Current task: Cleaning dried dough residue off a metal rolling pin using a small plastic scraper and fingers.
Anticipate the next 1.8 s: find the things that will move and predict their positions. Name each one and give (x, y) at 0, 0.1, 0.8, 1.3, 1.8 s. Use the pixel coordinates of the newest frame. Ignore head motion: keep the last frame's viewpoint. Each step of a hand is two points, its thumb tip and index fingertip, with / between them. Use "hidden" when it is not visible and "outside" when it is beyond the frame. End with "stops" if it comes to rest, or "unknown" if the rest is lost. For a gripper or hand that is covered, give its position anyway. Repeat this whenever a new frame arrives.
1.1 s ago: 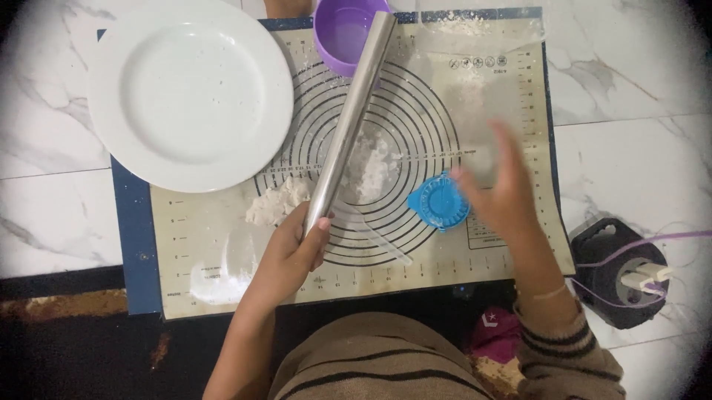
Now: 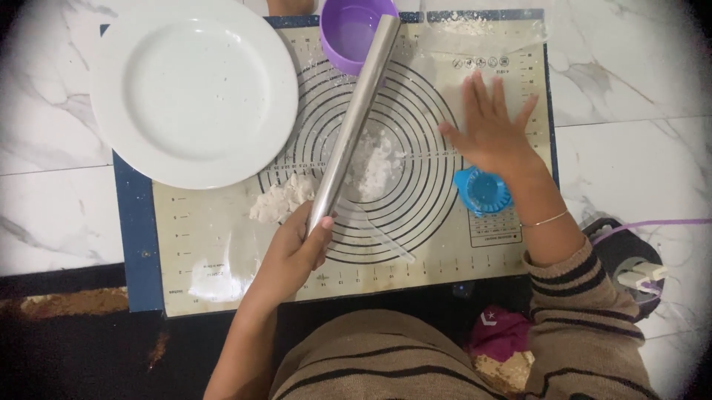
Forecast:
metal rolling pin: (355, 122) (355, 122) (375, 138) (459, 166) (487, 175)
blue plastic dumpling mold: (484, 190) (484, 190) (478, 184) (512, 159) (512, 159)
left hand: (329, 218)/(336, 220) (330, 220)/(337, 222) (345, 225)/(354, 226) (408, 253)/(407, 225) (335, 212)/(319, 167)
right hand: (443, 121)/(470, 79) (444, 120)/(472, 73) (453, 190)/(491, 143) (454, 174)/(457, 140) (472, 175)/(498, 134)

